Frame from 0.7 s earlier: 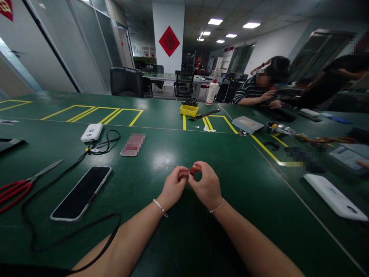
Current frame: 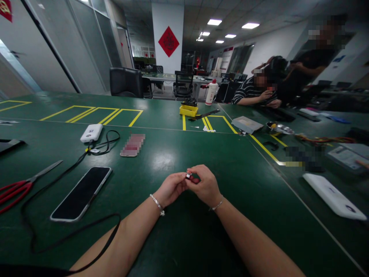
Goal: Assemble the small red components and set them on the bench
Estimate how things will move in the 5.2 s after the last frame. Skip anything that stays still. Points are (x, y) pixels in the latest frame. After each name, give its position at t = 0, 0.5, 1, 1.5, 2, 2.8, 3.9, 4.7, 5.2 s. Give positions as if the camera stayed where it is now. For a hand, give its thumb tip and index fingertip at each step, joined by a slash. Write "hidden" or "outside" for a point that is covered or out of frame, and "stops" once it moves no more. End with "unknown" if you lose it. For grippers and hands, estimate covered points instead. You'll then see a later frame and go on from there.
small red plastic cap: (191, 175) (191, 175) (212, 174) (235, 173) (258, 172) (258, 172) (258, 172) (222, 170) (205, 169)
small black and silver component: (188, 175) (188, 176) (214, 174) (236, 173) (255, 171) hidden (195, 170) (185, 180) (185, 179)
left hand: (187, 175)/(193, 177) (187, 175)/(192, 177) (179, 168)/(182, 166) (178, 168)/(179, 163) (183, 169)/(187, 165) (182, 169)/(189, 168) (176, 163)/(190, 168) (183, 184)/(193, 172) (184, 183)/(193, 170)
right hand: (189, 179)/(187, 173) (188, 179)/(187, 173) (245, 165)/(248, 164) (252, 170)/(259, 169) (183, 183)/(183, 167) (250, 166)/(261, 169) (196, 171)/(194, 167) (256, 176)/(251, 172) (207, 169)/(206, 166)

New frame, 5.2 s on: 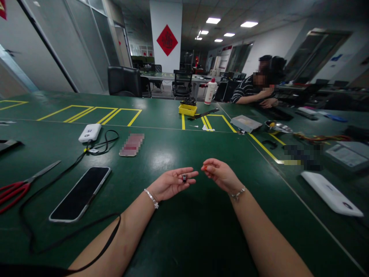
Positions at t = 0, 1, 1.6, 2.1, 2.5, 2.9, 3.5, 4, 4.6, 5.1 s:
small red plastic cap: (204, 168) (199, 167) (194, 172) (194, 171) (192, 171) (190, 171) (194, 178) (193, 177) stops
small black and silver component: (184, 178) (186, 170) (187, 172) (187, 172) (187, 172) (186, 172) (190, 177) (189, 174) stops
left hand: (184, 182)/(192, 169) (187, 175)/(187, 168) (187, 177)/(187, 172) (187, 177)/(187, 172) (187, 177)/(187, 173) (187, 176)/(186, 173) (188, 180)/(192, 176) stops
right hand: (206, 168)/(206, 165) (201, 167)/(198, 168) (196, 174)/(196, 170) (196, 168)/(194, 171) (192, 175)/(194, 170) (192, 172)/(191, 169) (194, 180)/(187, 170) (194, 178)/(188, 168) (194, 178)/(189, 167) (194, 177)/(192, 168)

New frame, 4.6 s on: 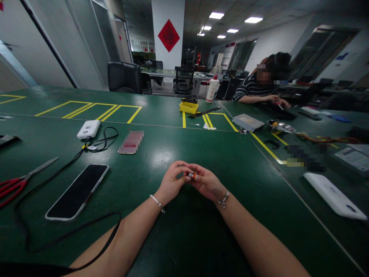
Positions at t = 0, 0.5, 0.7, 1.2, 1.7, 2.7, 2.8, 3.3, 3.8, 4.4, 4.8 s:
right hand: (195, 178)/(190, 167) (195, 177)/(193, 168) (195, 176)/(194, 169) (193, 175)/(191, 170) (193, 176)/(191, 169) (192, 179)/(190, 175) (192, 178)/(190, 175) (194, 176)/(191, 174) (193, 175)/(190, 171) stops

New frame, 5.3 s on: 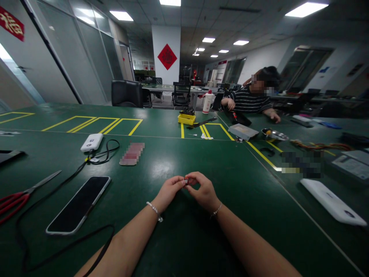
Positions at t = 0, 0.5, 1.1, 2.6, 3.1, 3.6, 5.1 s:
small red plastic cap: (187, 179) hidden hidden (182, 185) (185, 177) (189, 175) (184, 180)
left hand: (186, 183)/(187, 184) (187, 184)/(188, 186) (187, 183)/(187, 186) (170, 171)/(174, 171) (182, 176)/(186, 179) (183, 177)/(188, 180) (184, 178)/(189, 181)
right hand: (187, 186)/(186, 180) (186, 188)/(187, 186) (186, 188)/(187, 187) (183, 188)/(182, 187) (185, 185)/(184, 177) (188, 180)/(188, 175) (184, 188)/(181, 179)

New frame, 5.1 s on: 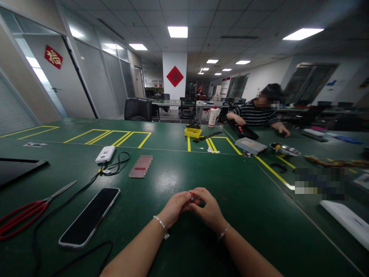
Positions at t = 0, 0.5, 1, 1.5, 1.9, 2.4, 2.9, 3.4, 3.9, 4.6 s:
small red plastic cap: (192, 196) (193, 198) (194, 198) (195, 198) (196, 200) (217, 198) (237, 195) (254, 193) stops
small black and silver component: (192, 199) (193, 201) (194, 202) (195, 202) (195, 203) (216, 199) (235, 196) (252, 194) hidden hidden
left hand: (192, 194)/(197, 197) (192, 195)/(198, 200) (191, 197)/(196, 200) (193, 199)/(195, 203) (195, 199)/(196, 204) (186, 191)/(188, 188) (186, 191)/(188, 188) (186, 192)/(188, 188) (188, 194)/(190, 192) (188, 194)/(191, 192)
right hand: (192, 205)/(189, 194) (192, 205)/(191, 199) (191, 208)/(189, 199) (193, 205)/(193, 200) (194, 204)/(194, 201) (245, 189)/(247, 189) (231, 188)/(232, 180) (205, 199)/(203, 191) (249, 191)/(249, 192) (242, 186)/(240, 186)

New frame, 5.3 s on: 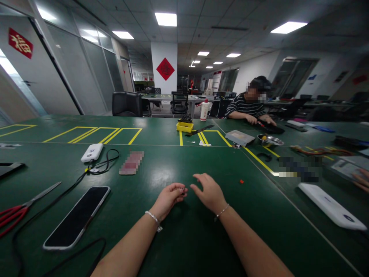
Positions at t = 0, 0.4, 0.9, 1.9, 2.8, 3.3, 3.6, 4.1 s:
small red plastic cap: (242, 182) hidden hidden (192, 185) (184, 189) (184, 190) (186, 192) hidden
left hand: (184, 190)/(184, 188) (181, 188)/(181, 186) (184, 191)/(183, 188) (185, 190)/(185, 189) (187, 194)/(188, 192) (185, 191)/(186, 190) (185, 191)/(185, 192) (187, 192)/(187, 196)
right hand: (195, 186)/(195, 177) (238, 182)/(238, 175) (230, 180)/(227, 178) (195, 187)/(191, 185) (187, 190)/(184, 187) (188, 193)/(182, 188) (184, 196)/(183, 189) (184, 196)/(187, 196)

